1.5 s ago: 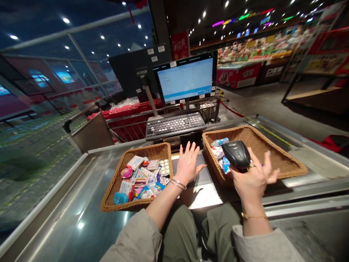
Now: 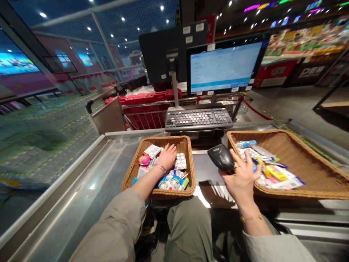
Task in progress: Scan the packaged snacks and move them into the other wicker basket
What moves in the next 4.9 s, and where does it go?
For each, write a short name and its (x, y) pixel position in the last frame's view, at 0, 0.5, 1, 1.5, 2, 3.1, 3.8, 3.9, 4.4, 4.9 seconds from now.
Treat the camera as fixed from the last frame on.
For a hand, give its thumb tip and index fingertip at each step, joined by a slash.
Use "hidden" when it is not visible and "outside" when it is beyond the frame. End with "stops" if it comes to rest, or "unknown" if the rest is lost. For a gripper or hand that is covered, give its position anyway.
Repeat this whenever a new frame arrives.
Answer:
black handheld barcode scanner: (221, 157) (222, 158) (223, 158) (223, 159) (223, 159) (221, 158) (218, 161) stops
flat pink-edged snack pack: hidden hidden hidden (174, 159) (178, 160) (182, 144) (193, 145) (194, 145) (197, 145) (198, 144)
left hand: (174, 157)/(177, 153) (176, 158)/(177, 162) unknown

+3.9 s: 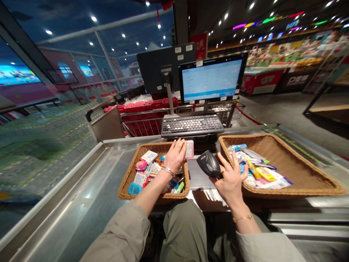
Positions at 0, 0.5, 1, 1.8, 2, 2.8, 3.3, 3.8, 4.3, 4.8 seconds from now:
black handheld barcode scanner: (209, 164) (208, 165) (208, 165) (220, 163) (233, 161) (284, 166) (299, 170) (280, 165) (241, 154) (216, 151)
flat pink-edged snack pack: (188, 149) (190, 150) (191, 149) (199, 148) (206, 148) (239, 154) (264, 175) stops
left hand: (183, 154)/(188, 142) (185, 154)/(190, 143) (186, 153)/(190, 143) (194, 153)/(198, 141) (201, 154)/(205, 141) (234, 161)/(239, 145) (244, 161)/(249, 149) (227, 166)/(227, 151) (191, 160)/(190, 146) (166, 158)/(165, 147)
right hand: (216, 172)/(213, 166) (216, 173)/(212, 166) (213, 172)/(212, 166) (225, 170)/(225, 164) (231, 169)/(238, 162) (270, 169)/(292, 164) (280, 172)/(306, 171) (265, 168)/(283, 166) (235, 161)/(245, 153) (216, 160)/(219, 154)

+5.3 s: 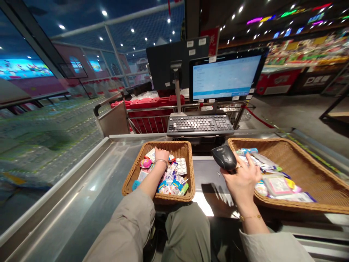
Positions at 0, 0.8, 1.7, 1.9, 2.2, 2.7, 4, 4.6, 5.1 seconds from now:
black handheld barcode scanner: (224, 157) (224, 158) (223, 158) (223, 158) (223, 158) (224, 159) (218, 162) stops
white and red chocolate pack: (152, 154) (175, 158) (172, 166) (174, 166) (176, 166) (176, 164) (196, 153) (198, 153) (199, 153)
left hand: (168, 156)/(166, 156) (173, 159)/(182, 153) (166, 163)/(170, 160) (173, 172)/(170, 158) (176, 178)/(172, 163) (177, 173)/(173, 160) (191, 162)/(193, 144) (194, 162)/(196, 144) (194, 162)/(197, 143)
right hand: (223, 166)/(226, 160) (223, 166)/(226, 161) (223, 167)/(225, 161) (223, 168)/(225, 163) (223, 168)/(226, 163) (223, 168)/(226, 162) (223, 171)/(221, 165) stops

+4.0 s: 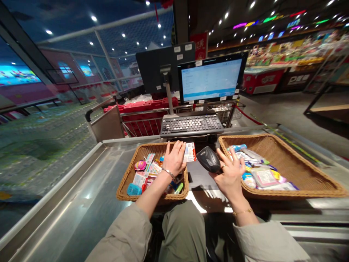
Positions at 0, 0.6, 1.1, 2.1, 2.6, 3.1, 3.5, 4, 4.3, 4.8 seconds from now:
black handheld barcode scanner: (209, 159) (208, 161) (209, 161) (251, 158) (291, 165) (296, 166) (281, 164) (241, 159) (230, 160) (225, 160)
white and red chocolate pack: (189, 152) (190, 152) (191, 152) (214, 153) (240, 158) (260, 158) (260, 158) hidden hidden hidden
left hand: (185, 161)/(186, 143) (187, 161)/(188, 143) (188, 161)/(189, 143) (208, 162)/(210, 143) (231, 166)/(235, 146) (241, 168)/(243, 153) (221, 168)/(221, 153) (181, 163)/(180, 150) (155, 163)/(155, 151) (141, 170)/(149, 166)
right hand: (214, 168)/(212, 162) (216, 169)/(212, 162) (215, 168)/(212, 162) (244, 166)/(255, 157) (274, 169)/(292, 167) (280, 170)/(299, 169) (267, 168)/(281, 168) (234, 167)/(245, 160) (226, 167)/(233, 162) (221, 168)/(227, 164)

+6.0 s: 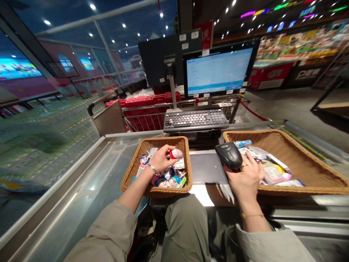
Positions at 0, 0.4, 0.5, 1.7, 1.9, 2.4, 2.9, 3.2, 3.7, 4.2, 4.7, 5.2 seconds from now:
black handheld barcode scanner: (229, 155) (229, 156) (229, 156) (214, 161) (214, 162) stops
pink and white candy egg: (176, 154) (185, 158) (184, 160) (193, 146) (193, 146) (195, 145) (196, 145) (196, 145) (197, 145) (197, 145) (195, 144) (194, 143)
left hand: (178, 159)/(175, 150) (184, 165)/(186, 153) (181, 166)/(185, 154) (190, 152)/(194, 140) (191, 151)/(194, 139) stops
right hand: (226, 163)/(230, 158) (226, 163)/(230, 159) (226, 164)/(230, 158) (219, 170)/(218, 163) stops

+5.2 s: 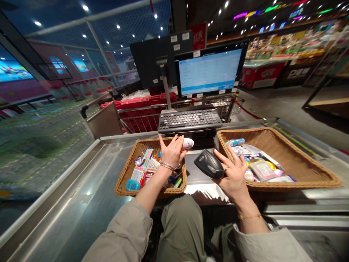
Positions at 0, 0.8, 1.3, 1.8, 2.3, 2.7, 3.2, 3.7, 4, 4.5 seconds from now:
black handheld barcode scanner: (209, 164) (210, 165) (211, 163) (209, 163) (209, 164) (209, 163) (202, 158) (199, 156) (199, 154) (197, 158)
pink and white candy egg: (187, 143) (188, 143) (188, 144) (189, 143) (189, 143) (187, 142) (182, 139) stops
left hand: (185, 149)/(187, 137) (185, 149)/(187, 137) (185, 149)/(187, 138) (191, 148)/(186, 138) (190, 147)/(186, 138) (188, 146)/(183, 138) (186, 144)/(178, 135) (183, 143)/(177, 135) (181, 143)/(177, 135) (179, 143)/(177, 135)
right hand: (213, 170)/(211, 163) (214, 168)/(211, 163) (215, 168)/(213, 163) (216, 170)/(211, 162) (216, 170)/(210, 165) (215, 169)/(211, 164) (208, 163)/(205, 158) (205, 160)/(201, 154) (203, 159)/(201, 152) (201, 162)/(199, 157)

